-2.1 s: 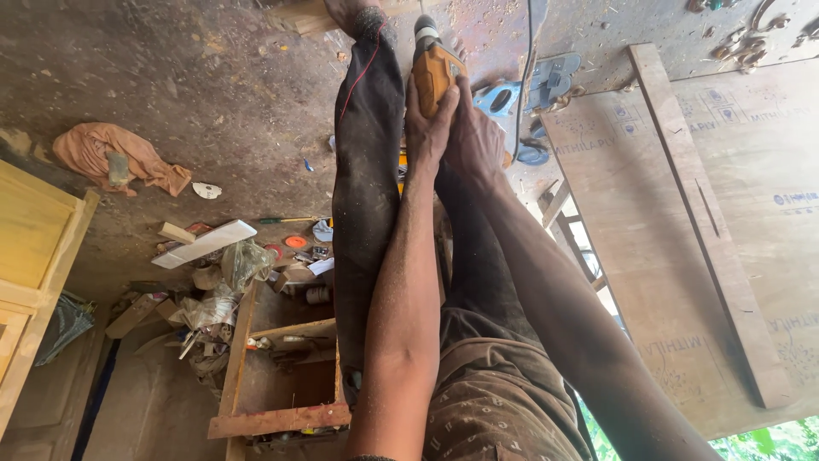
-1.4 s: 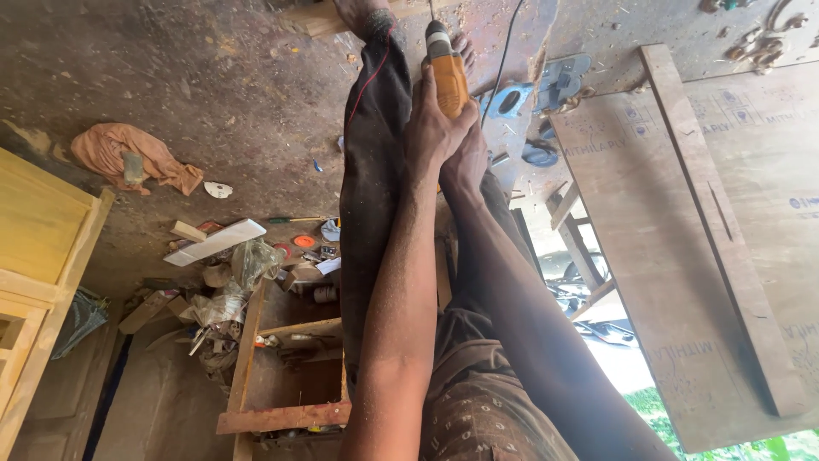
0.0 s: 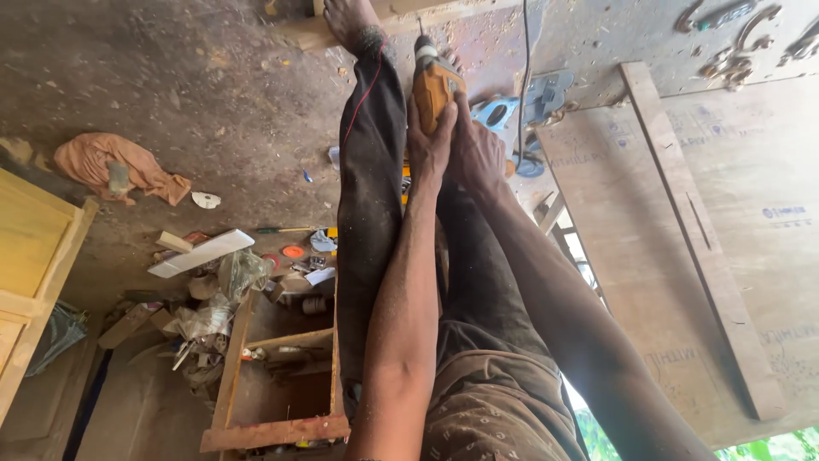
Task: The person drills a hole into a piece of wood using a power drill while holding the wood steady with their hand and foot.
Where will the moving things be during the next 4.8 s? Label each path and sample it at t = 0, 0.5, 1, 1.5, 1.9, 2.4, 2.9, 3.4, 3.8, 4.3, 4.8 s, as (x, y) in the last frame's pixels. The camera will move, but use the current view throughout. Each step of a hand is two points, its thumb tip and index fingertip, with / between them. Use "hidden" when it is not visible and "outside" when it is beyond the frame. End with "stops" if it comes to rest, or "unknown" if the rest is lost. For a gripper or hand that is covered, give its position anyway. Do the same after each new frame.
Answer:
orange corded power drill: (434, 87) (487, 121) (541, 188) (651, 204) (654, 161) (581, 80) (572, 57) (573, 52) (581, 45) (571, 44) (565, 40)
long wooden plank: (403, 15) (403, 15) (403, 15) (403, 15) (403, 15) (403, 15) outside outside outside outside (372, 7)
left hand: (453, 106)/(413, 92) (479, 151)/(447, 123) (554, 185)/(540, 155) (540, 414)/(575, 382) outside/(582, 438) (446, 44)/outside outside (389, 18)/outside (386, 20)/outside outside (312, 27)/(310, 48)
right hand: (444, 137)/(462, 91) (494, 179)/(517, 125) (551, 246)/(580, 167) (616, 245)/(696, 188) (613, 188)/(696, 151) (544, 100)/(617, 75) (532, 76)/(606, 48) (535, 74)/(606, 44) (546, 59)/(610, 44) (538, 61)/(606, 42) (533, 59)/(598, 40)

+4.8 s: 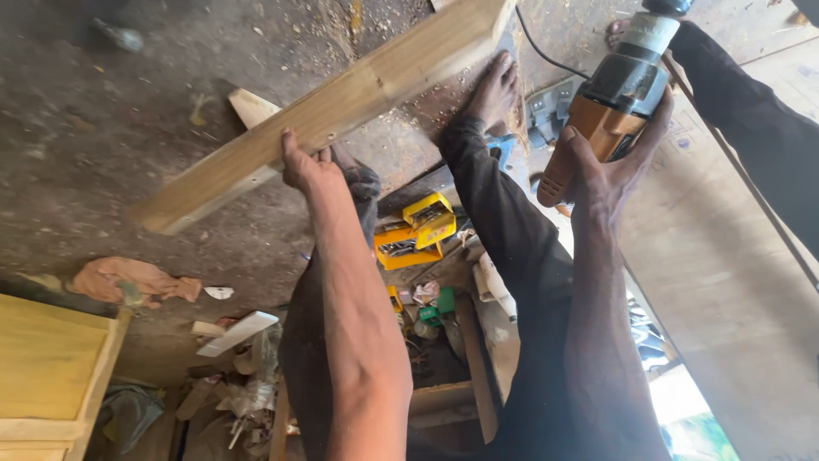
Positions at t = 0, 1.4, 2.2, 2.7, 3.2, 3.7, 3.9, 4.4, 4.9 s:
orange corded power drill: (614, 105) (627, 103) (471, 309) (529, 342) (495, 260) (480, 229) (478, 228) stops
long wooden plank: (339, 109) (355, 88) (285, 200) stops
left hand: (284, 127)/(291, 141) (303, 103)/(310, 118) (430, 300)/(460, 266) (507, 290)/(523, 278) (544, 343)/(479, 245) (521, 259)/(450, 215) (518, 258)/(448, 213) (513, 257)/(444, 212) (514, 251)/(444, 210)
right hand: (568, 140)/(667, 96) (573, 151)/(683, 91) (479, 386)/(509, 271) (529, 427)/(588, 365) (511, 303)/(548, 246) (509, 276)/(532, 226) (502, 281)/(529, 225) (502, 271)/(525, 218) (500, 273)/(524, 219)

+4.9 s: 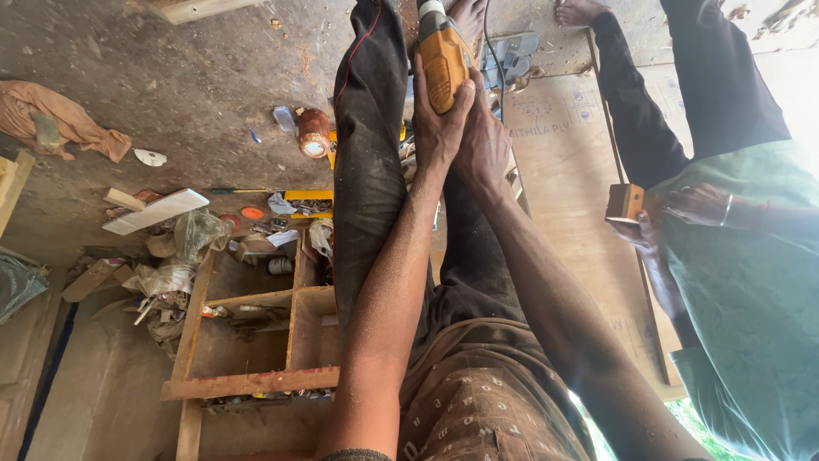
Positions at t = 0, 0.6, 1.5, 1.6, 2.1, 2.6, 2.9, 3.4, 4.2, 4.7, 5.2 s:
left hand: (470, 87)/(417, 57) (470, 86)/(416, 55) (463, 75)/(410, 48) (462, 75)/(410, 47) (460, 71)/(410, 46) (460, 72)/(410, 46) (458, 71)/(408, 46) (456, 71)/(408, 44) (453, 73)/(406, 49) (451, 68)/(406, 47) (465, 83)/(411, 46)
right hand: (456, 105)/(482, 63) (454, 106)/(481, 66) (452, 100)/(477, 57) (452, 100)/(478, 55) (451, 98)/(477, 52) (447, 100)/(476, 51) (450, 98)/(477, 49) (450, 96)/(475, 49) (448, 96)/(471, 50) (449, 92)/(467, 43) (442, 106)/(474, 65)

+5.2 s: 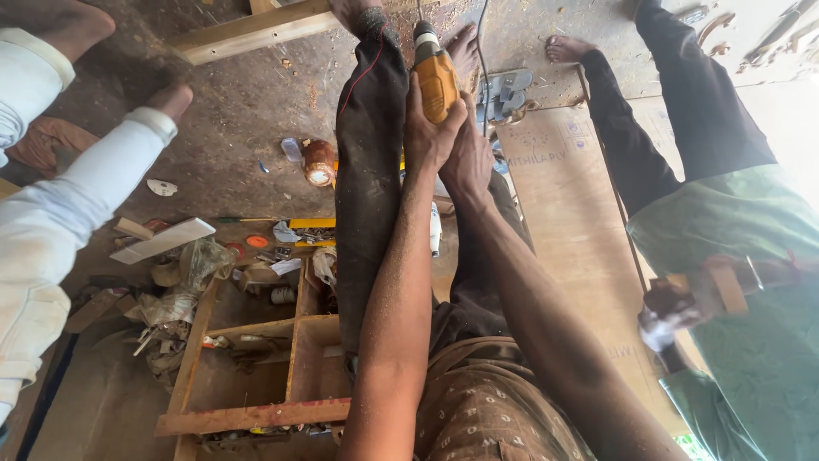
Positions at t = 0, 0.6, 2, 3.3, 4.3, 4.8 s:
orange corded power drill: (435, 81) (430, 74) (427, 70) stops
left hand: (462, 103)/(411, 71) (454, 95)/(407, 70) (441, 82)/(405, 61) stops
right hand: (440, 124)/(470, 87) (444, 119)/(469, 79) (440, 107)/(454, 67) (440, 111)/(464, 64) (435, 112)/(456, 67) (442, 110)/(458, 65)

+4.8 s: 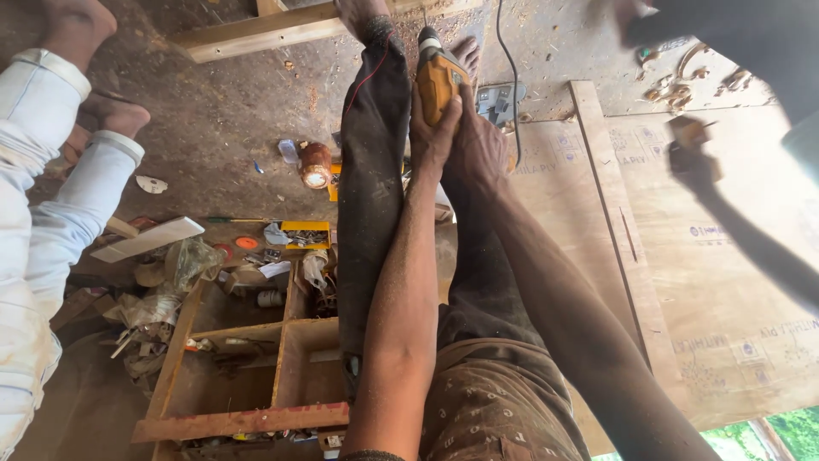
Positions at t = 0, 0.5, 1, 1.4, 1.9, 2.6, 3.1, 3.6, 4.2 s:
left hand: (457, 102)/(416, 80) (465, 100)/(419, 78) (457, 98)/(418, 76) (454, 98)/(427, 73) (451, 95)/(416, 79) (459, 100)/(416, 81) (457, 91)/(421, 71) (450, 90)/(417, 73) (442, 86)/(416, 78)
right hand: (452, 125)/(469, 82) (444, 128)/(470, 86) (448, 128)/(470, 79) (448, 133)/(471, 79) (442, 114)/(460, 80) (445, 130)/(470, 83) (449, 126)/(467, 78) (444, 120)/(466, 69) (447, 101)/(456, 67)

